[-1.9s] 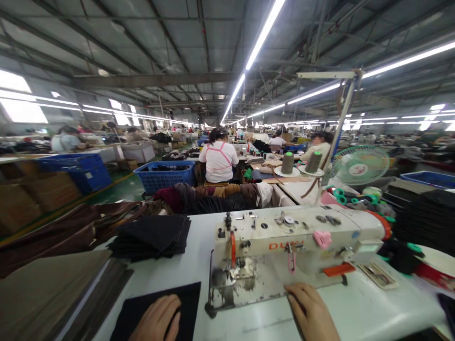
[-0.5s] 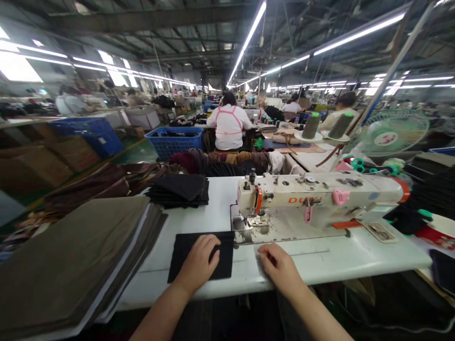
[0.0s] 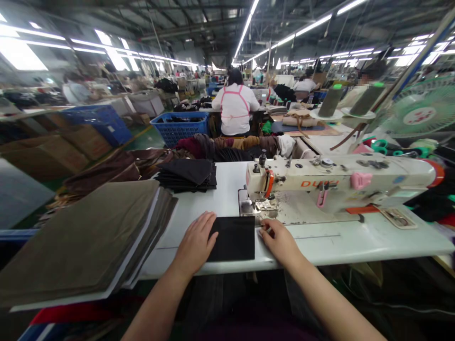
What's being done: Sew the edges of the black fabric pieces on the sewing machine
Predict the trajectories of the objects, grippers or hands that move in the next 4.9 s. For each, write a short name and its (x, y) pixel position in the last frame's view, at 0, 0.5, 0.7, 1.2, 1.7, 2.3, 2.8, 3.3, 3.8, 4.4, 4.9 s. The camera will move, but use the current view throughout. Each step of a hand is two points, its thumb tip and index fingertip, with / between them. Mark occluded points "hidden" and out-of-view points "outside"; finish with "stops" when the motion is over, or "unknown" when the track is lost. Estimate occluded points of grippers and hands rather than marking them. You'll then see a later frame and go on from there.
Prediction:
folded black fabric piece: (225, 239) (226, 236) (226, 236) (226, 232) (226, 233) (228, 236) (227, 233) (232, 232) (232, 230) stops
left hand: (216, 232)/(219, 216) (217, 240)/(213, 219) (218, 239)/(214, 218) (221, 238)/(213, 217) (222, 241)/(212, 218) (225, 235)/(218, 218) (243, 228)/(253, 216) (255, 225)/(260, 214) (253, 224)/(259, 213) (252, 222)/(259, 212) (247, 223)/(259, 213)
right hand: (263, 231)/(261, 224) (251, 238)/(258, 241) (253, 236)/(255, 233) (252, 233)/(259, 240) (254, 238)/(259, 241) (255, 242)/(259, 241) (257, 241)/(257, 231) (261, 239)/(257, 227) (261, 237)/(257, 224) (261, 236)/(256, 223) (271, 212)/(271, 200)

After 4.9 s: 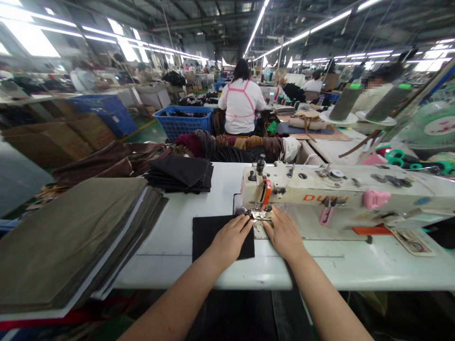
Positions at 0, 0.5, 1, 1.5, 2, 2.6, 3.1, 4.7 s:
folded black fabric piece: (223, 238) (223, 236) (223, 235) (224, 230) (225, 215) (226, 204) (223, 205) (191, 194)
left hand: (240, 233)/(254, 223) (240, 233)/(253, 222) (245, 252)/(253, 245) (240, 255)/(252, 247) (238, 236)/(251, 229) (241, 222)/(250, 216) (233, 201)/(241, 195) (185, 182)/(185, 184)

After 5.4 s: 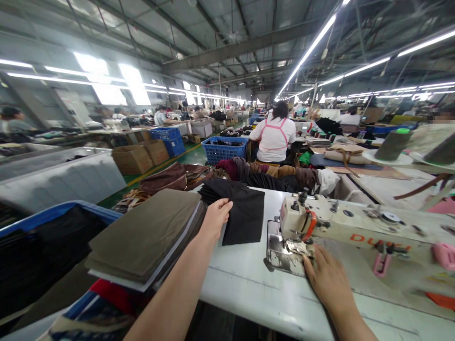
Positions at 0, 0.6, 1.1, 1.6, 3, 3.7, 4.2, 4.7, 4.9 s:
folded black fabric piece: (243, 215) (226, 187) (227, 195) stops
black fabric piece with olive backing: (149, 228) (149, 228) (149, 228) (149, 228) (159, 204) (243, 303) (253, 284) (254, 274) (251, 271)
left hand: (236, 203)/(233, 204) (215, 182)/(211, 189) (235, 200)/(234, 188) (234, 197)/(231, 189) (148, 225)/(153, 223) (209, 285)/(228, 283) (223, 283)/(224, 287) (252, 261)/(255, 247) (270, 260)/(269, 254)

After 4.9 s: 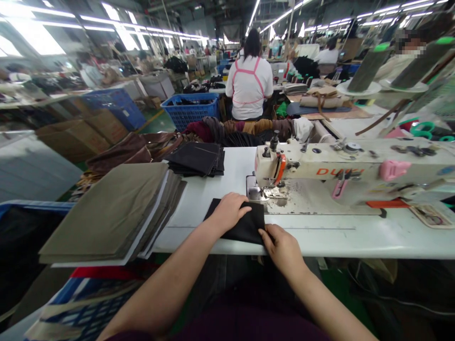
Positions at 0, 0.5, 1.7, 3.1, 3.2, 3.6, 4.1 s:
black fabric piece with olive backing: (235, 221) (235, 219) (233, 217) (237, 207) (237, 208) (236, 206) (237, 195)
left hand: (249, 208)/(248, 203) (248, 204)/(245, 204) (254, 219)/(264, 209) (256, 208)/(264, 201) (257, 208)/(264, 200) (256, 210)/(264, 202) (256, 219)/(264, 212)
right hand: (262, 231)/(262, 233) (263, 229)/(262, 215) (265, 227)/(262, 215) (268, 218)/(267, 206) (268, 218)/(266, 206) (268, 218)/(267, 207) (267, 215)/(265, 205)

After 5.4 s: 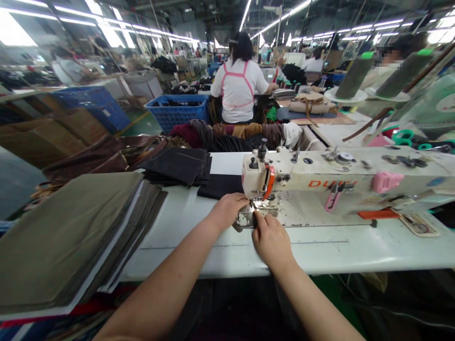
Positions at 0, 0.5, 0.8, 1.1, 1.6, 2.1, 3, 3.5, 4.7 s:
black fabric piece with olive backing: (223, 188) (223, 190) (204, 209) (230, 235) (226, 236) (226, 236) (222, 236) (224, 231) (225, 226)
left hand: (244, 206)/(251, 202) (223, 200)/(235, 189) (215, 208)/(217, 199) (226, 220)/(219, 221) (219, 235)/(213, 212) (222, 239)/(213, 214) (246, 232)/(255, 220) (249, 226)/(256, 215) (248, 221)/(254, 211)
right hand: (258, 227)/(257, 212) (260, 228)/(257, 213) (260, 228)/(257, 213) (268, 222)/(264, 218) (252, 239)/(261, 248) (254, 245)/(262, 251) (252, 242)/(260, 236) (256, 235)/(262, 234) (258, 232)/(255, 219)

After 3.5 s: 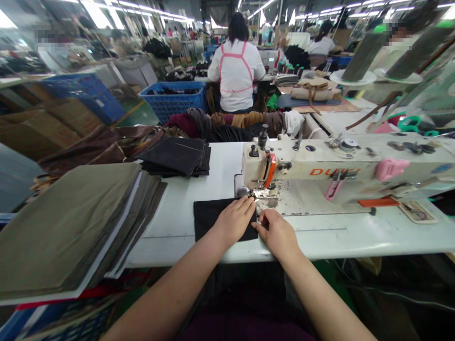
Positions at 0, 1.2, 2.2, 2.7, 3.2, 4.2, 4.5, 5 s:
black fabric piece with olive backing: (225, 220) (226, 216) (226, 195) (226, 184) (225, 184) (187, 160) (168, 148) (169, 153)
left hand: (249, 215)/(256, 204) (248, 210)/(255, 200) (245, 215)/(253, 207) (244, 203)/(252, 196) (235, 178)/(241, 171) (172, 163)/(172, 167) (161, 161)/(152, 157) (94, 224)/(83, 216)
right hand: (256, 223)/(262, 222) (258, 221)/(255, 208) stops

